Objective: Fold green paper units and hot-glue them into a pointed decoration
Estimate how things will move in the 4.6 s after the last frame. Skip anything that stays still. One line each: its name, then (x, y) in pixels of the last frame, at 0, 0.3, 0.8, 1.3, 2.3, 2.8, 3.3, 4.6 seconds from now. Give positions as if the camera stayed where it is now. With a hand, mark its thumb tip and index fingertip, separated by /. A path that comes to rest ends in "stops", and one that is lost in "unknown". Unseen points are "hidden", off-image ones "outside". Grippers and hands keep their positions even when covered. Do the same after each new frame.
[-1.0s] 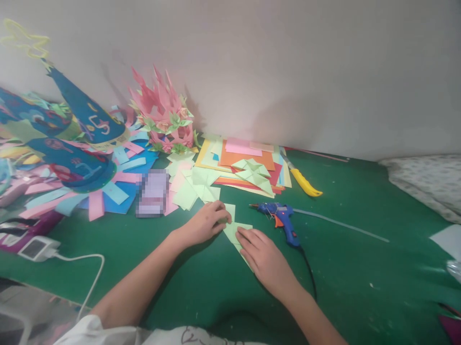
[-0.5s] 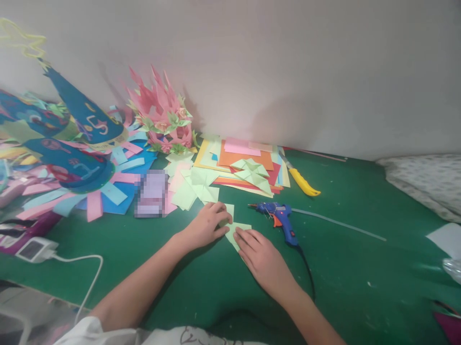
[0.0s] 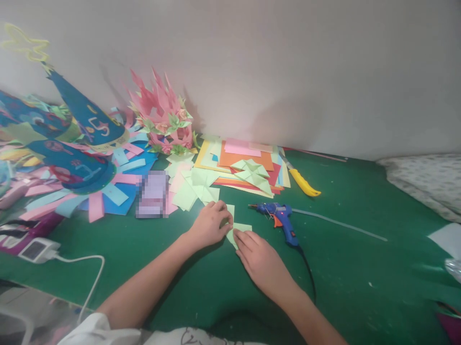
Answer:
long chain of folded green paper: (225, 214) (225, 214) (225, 213) (226, 212) (214, 186) (214, 193) stops
folded green paper unit: (255, 178) (255, 178) (255, 178) (255, 178) (255, 178) (255, 178) (255, 178) (249, 235)
left hand: (231, 224)/(231, 224) (229, 224)/(233, 223) (231, 224)/(232, 218) (231, 227)/(228, 206) (224, 201)/(230, 190) (221, 204)/(221, 212) (221, 212)/(220, 219) (223, 216)/(228, 217)
right hand: (238, 248)/(229, 237) (236, 254)/(230, 235) (237, 253)/(230, 236) (237, 254)/(231, 236) (211, 244)/(216, 214) (217, 251)/(219, 223) (271, 175)/(265, 175) (249, 234)/(261, 248)

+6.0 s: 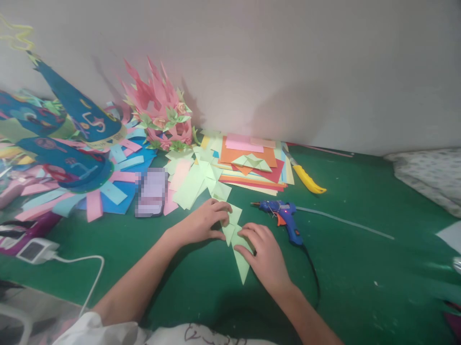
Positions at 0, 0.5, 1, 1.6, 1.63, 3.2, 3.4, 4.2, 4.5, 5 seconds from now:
blue hot glue gun: (284, 213) (284, 213) (284, 213) (284, 213) (284, 213) (284, 213) (284, 213) (283, 212) (287, 212) (268, 226)
left hand: (228, 238)/(226, 227) (229, 237)/(227, 226) (229, 236)/(228, 226) (228, 236)/(232, 227) (227, 236)/(233, 227) (228, 236)/(233, 230) (228, 232)/(233, 230) (228, 234)/(232, 223) (228, 234)/(234, 222) (228, 235)/(227, 223)
right hand: (237, 242)/(237, 235) (236, 251)/(234, 241) (237, 248)/(232, 241) (236, 249)/(231, 242) (236, 249)/(231, 242) (241, 246)/(224, 236) (237, 249)/(224, 240) (282, 226)/(290, 223) (288, 226)/(289, 220) (267, 236)/(268, 238)

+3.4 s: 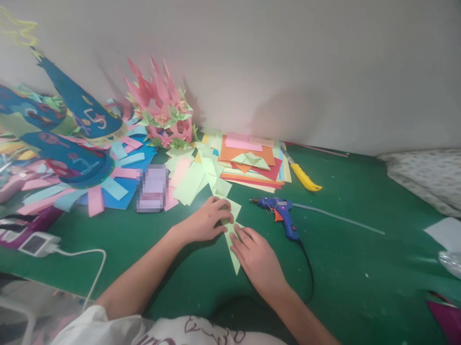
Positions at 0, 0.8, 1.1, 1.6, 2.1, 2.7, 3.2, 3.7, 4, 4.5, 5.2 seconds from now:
blue hot glue gun: (280, 209) (280, 209) (284, 208) (265, 221) (260, 229) (259, 232) (259, 233) (257, 236) (256, 240) (254, 248) (264, 230)
left hand: (228, 227)/(233, 224) (227, 228)/(231, 218) (227, 229)/(233, 217) (227, 229)/(227, 218) stops
right hand: (236, 243)/(223, 235) (280, 221)/(286, 219) (285, 221)/(286, 216) (264, 230)/(265, 233) (259, 237)/(257, 233) (261, 237)/(258, 234) (261, 239)/(260, 239) (265, 242)/(264, 246) (266, 244)/(261, 246) (262, 252)/(259, 252) (261, 238)/(260, 238)

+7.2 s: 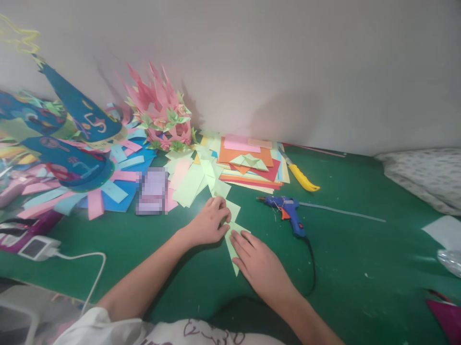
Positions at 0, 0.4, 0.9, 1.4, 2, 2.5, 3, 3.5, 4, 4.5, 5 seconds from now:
folded green paper unit: (237, 244) (237, 245) (237, 244) (234, 235) (233, 232) (234, 232) (234, 233) (233, 233) (237, 224) (238, 223) (239, 220)
folded green paper unit: (249, 162) (249, 162) (249, 162) (249, 162) (249, 162) (242, 162) (241, 166) (269, 245) (264, 249) (257, 247) (255, 239)
left hand: (229, 225)/(229, 222) (230, 225)/(230, 223) (229, 223)/(231, 223) (228, 216)/(233, 220) (235, 226)/(234, 218) (236, 223)/(231, 226) (233, 233)/(238, 220) (233, 231)/(232, 226) (234, 223)/(236, 219) (239, 243)/(236, 224) (241, 239)/(238, 221)
right hand: (233, 256)/(228, 238) (234, 256)/(226, 239) (229, 272)/(228, 238) (226, 261)/(225, 230) (258, 164)/(254, 157) (244, 159)/(244, 164) (249, 161)/(245, 151) (275, 232)/(263, 217) (258, 234)/(254, 224) (247, 236)/(243, 227) (251, 244)/(243, 236)

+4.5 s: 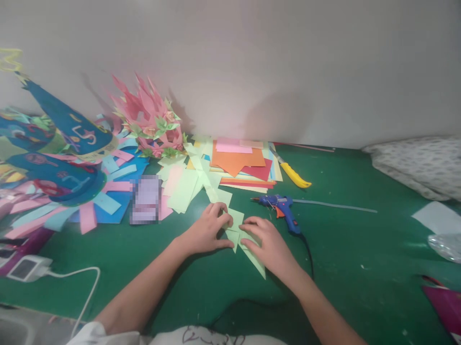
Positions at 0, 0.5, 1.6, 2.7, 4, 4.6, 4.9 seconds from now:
folded green paper unit: (253, 248) (250, 240) (249, 239) (249, 246) stops
blue hot glue gun: (282, 206) (282, 206) (282, 206) (282, 206) (282, 206) (282, 209) (283, 216)
left hand: (235, 245)/(232, 226) (237, 242)/(233, 223) (239, 244)/(232, 222) (237, 239)/(234, 222) (236, 232)/(240, 222) (236, 233)/(235, 226) (236, 233)/(232, 226)
right hand: (244, 238)/(239, 228) (247, 245)/(239, 238) (242, 247)/(236, 239) (245, 257)/(234, 247) (265, 244)/(259, 233) (288, 221)/(286, 213) (283, 232)/(279, 227)

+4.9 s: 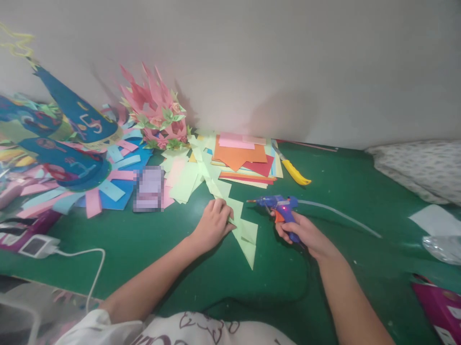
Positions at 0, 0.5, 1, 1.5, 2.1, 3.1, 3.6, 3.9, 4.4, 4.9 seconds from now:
long chain of folded green paper: (214, 180) (215, 181) (215, 182) (215, 182) (214, 182) (217, 187) (217, 191) (216, 191) (220, 195) (223, 195)
folded green paper unit: (246, 238) (247, 239) (247, 239) (246, 239) (246, 240) (246, 243) (247, 245) (246, 242) (246, 244) (249, 247)
blue hot glue gun: (282, 208) (269, 218) (270, 221) (271, 228) (299, 207) (305, 200) stops
left hand: (235, 224)/(231, 218) (234, 225)/(231, 218) (235, 226)/(230, 218) (236, 225)/(233, 214) (235, 225)/(234, 222) (233, 221)/(235, 224) (230, 222)/(233, 225) (227, 223)/(234, 226) (211, 191)/(208, 185) (211, 168)/(198, 163)
right hand: (280, 225)/(276, 221) (266, 224)/(269, 234) (266, 228)/(272, 238) (268, 236)/(267, 237) (285, 216)/(289, 219) (245, 234)/(237, 225) (235, 238)/(231, 229) (232, 241)/(231, 231) (231, 236)/(231, 232) (239, 229)/(243, 225)

